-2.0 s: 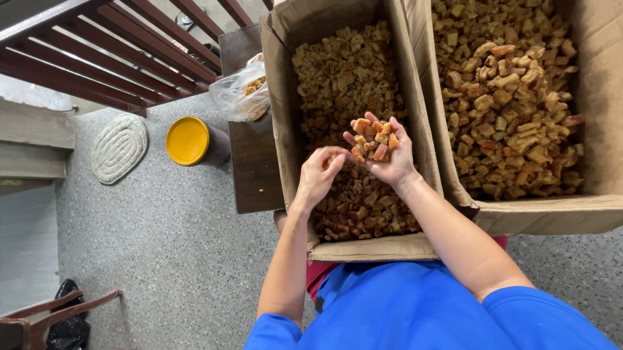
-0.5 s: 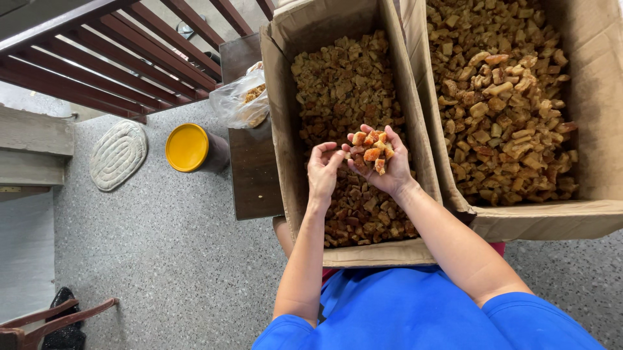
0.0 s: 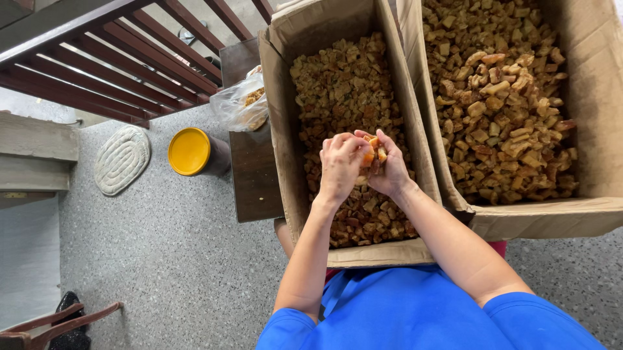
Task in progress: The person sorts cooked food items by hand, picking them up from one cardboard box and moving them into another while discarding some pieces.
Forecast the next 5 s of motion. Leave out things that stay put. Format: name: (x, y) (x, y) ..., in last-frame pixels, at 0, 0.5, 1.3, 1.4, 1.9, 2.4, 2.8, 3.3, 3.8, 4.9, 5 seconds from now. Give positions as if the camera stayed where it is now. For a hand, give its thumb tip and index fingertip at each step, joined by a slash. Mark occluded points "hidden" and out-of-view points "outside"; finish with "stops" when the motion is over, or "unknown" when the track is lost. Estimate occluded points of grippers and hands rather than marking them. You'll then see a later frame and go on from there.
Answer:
handful of fried food pieces: (373, 153) (370, 153) (372, 148) (377, 140) (480, 2) hidden hidden hidden hidden hidden hidden
handful of fried food pieces: hidden hidden hidden hidden hidden hidden hidden hidden (350, 172) (348, 155) (347, 153)
left hand: (368, 149)/(366, 144) (359, 142)/(357, 142) (311, 157)/(302, 147) (322, 162)/(315, 152) (324, 167)/(323, 160) (321, 161)/(317, 151) (335, 115)/(308, 96) (350, 163)/(340, 148) (354, 171)/(351, 162) (348, 159)/(344, 148) (348, 158)/(341, 146)
right hand: (382, 131)/(356, 134) (381, 130)/(356, 132) (384, 125)/(365, 122) (389, 118)/(372, 118) outside (380, 136)/(368, 128) (383, 187)/(373, 178) (373, 187)/(374, 178) (365, 146)/(360, 142) (354, 155)/(347, 148) (354, 153)/(347, 146)

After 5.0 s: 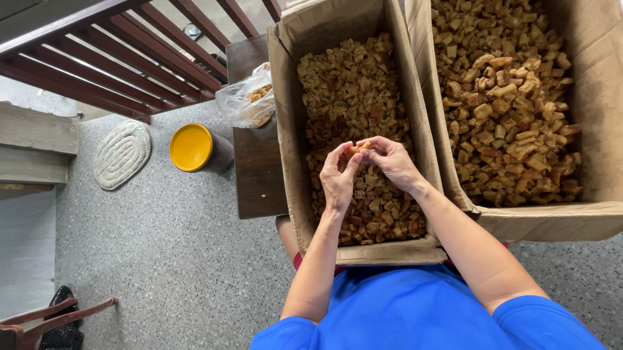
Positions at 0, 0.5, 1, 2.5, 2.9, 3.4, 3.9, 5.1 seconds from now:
left hand: (359, 156)/(351, 144) (330, 149)/(337, 148) (351, 148)/(359, 153) (364, 156)/(358, 144) (338, 155)/(339, 143) (357, 150)/(357, 156) (351, 147)/(361, 154) (359, 155)/(360, 141)
right hand: (365, 151)/(358, 144) (363, 154)/(355, 146) (365, 154)/(359, 141) (377, 139)/(366, 140) (376, 148)/(360, 141) (364, 153)/(360, 155) (366, 150)/(359, 153) (374, 142)/(364, 150)

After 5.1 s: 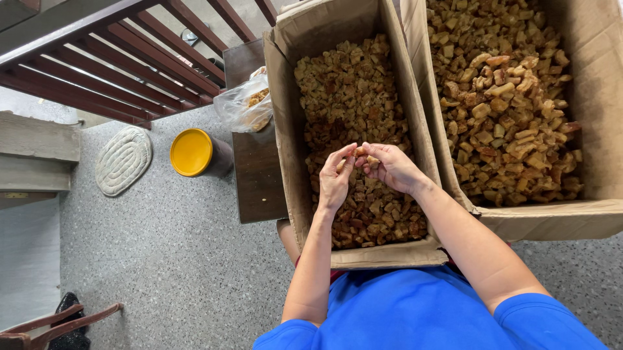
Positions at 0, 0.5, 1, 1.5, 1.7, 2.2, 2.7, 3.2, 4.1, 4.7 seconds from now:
handful of fried food pieces: (358, 157) (361, 159) (362, 158) (377, 152) (380, 152) (426, 133) hidden hidden hidden hidden
left hand: (353, 158)/(354, 144) (357, 158)/(356, 143) (337, 150)/(347, 145) (347, 139)/(348, 125) (325, 150)/(324, 143) (330, 159)/(328, 155) (332, 153)/(329, 149) (352, 91)/(336, 63) (364, 158)/(361, 133) (357, 176)/(356, 157)
right hand: (368, 144)/(358, 153) (366, 151)/(360, 159) (373, 145)/(360, 145) (392, 123)/(366, 135) (396, 120)/(369, 131) (437, 94)/(423, 116) outside (370, 155)/(366, 148) (365, 108)/(358, 100) (392, 96)/(389, 86)

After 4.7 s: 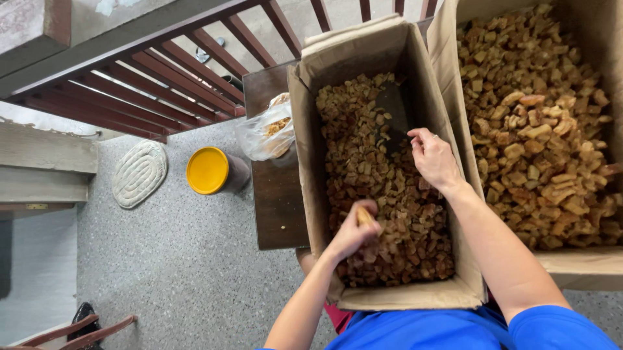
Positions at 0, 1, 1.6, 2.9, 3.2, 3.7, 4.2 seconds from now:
handful of fried food pieces: (365, 218) (387, 232) (371, 222) (378, 233) (373, 232) (367, 229) (386, 220)
left hand: (378, 228)/(375, 205) (381, 249)/(401, 208) (363, 238)/(385, 199) (356, 221)/(371, 221) (359, 222)/(365, 224) (357, 220)/(359, 218) (368, 219)/(374, 211)
right hand: (415, 144)/(412, 133) (424, 188)/(393, 198) (402, 191)/(385, 197) (384, 220)/(369, 214) (378, 220)/(368, 215) (370, 230)/(365, 221) (397, 200)/(379, 205)

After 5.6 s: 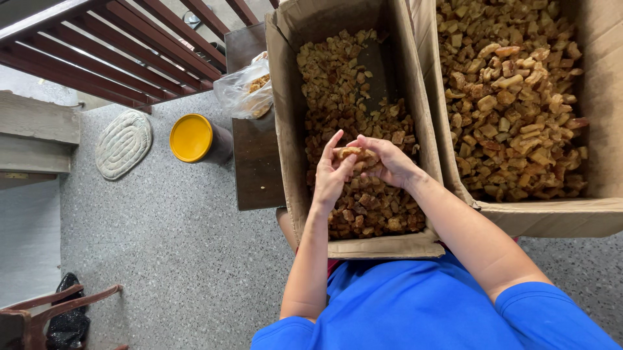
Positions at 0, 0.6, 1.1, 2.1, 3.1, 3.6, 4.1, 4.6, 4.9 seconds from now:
handful of fried food pieces: (356, 156) (351, 155) (349, 156) (370, 152) (352, 158) (370, 150) (368, 151) (424, 109) (522, 35)
left hand: (352, 155)/(343, 133) (342, 147)/(349, 143) (334, 148)/(348, 152) (341, 139)/(334, 119) (340, 145)/(351, 152) (323, 143)/(329, 136) (337, 139)/(330, 121) (327, 154)/(321, 148) (342, 158)/(330, 145)
right hand: (361, 138)/(350, 146) (356, 144)/(348, 150) (356, 149)/(352, 155) (370, 132)/(359, 139) (353, 152)/(346, 160) (371, 138)/(359, 135) (384, 124)/(358, 133) (444, 84)/(418, 95) outside/(571, 18)

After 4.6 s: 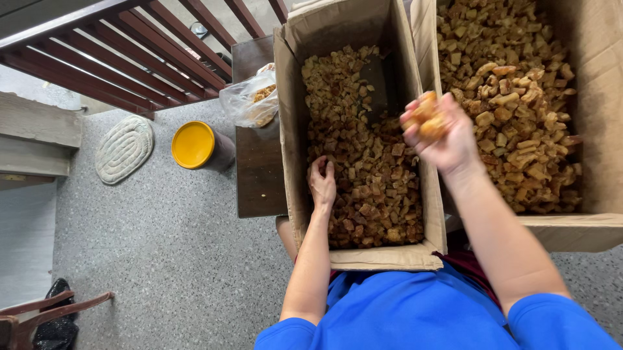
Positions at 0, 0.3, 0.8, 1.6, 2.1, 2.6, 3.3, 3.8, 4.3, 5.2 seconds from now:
handful of fried food pieces: (427, 119) (524, 51) hidden hidden hidden hidden hidden hidden hidden hidden
handful of fried food pieces: hidden hidden hidden (369, 164) (357, 160) (366, 161) (374, 157) (369, 163) (361, 163) (391, 146)
left hand: (330, 160)/(324, 155) (346, 164)/(334, 152) (384, 196)/(378, 169) (367, 141)/(360, 130) (330, 155)/(334, 143) (351, 151)/(357, 134) (339, 149)/(339, 134) (337, 153)/(336, 140) (344, 151)/(346, 145) (370, 211)/(375, 189)
right hand: (448, 95)/(422, 105) outside/(570, 36) (386, 138)/(385, 132) (385, 130)/(352, 140) (373, 145)/(362, 139) (376, 134)/(361, 145) (384, 131)/(363, 138) (371, 140)/(362, 149) (361, 152)/(353, 156) (403, 124)/(388, 121)

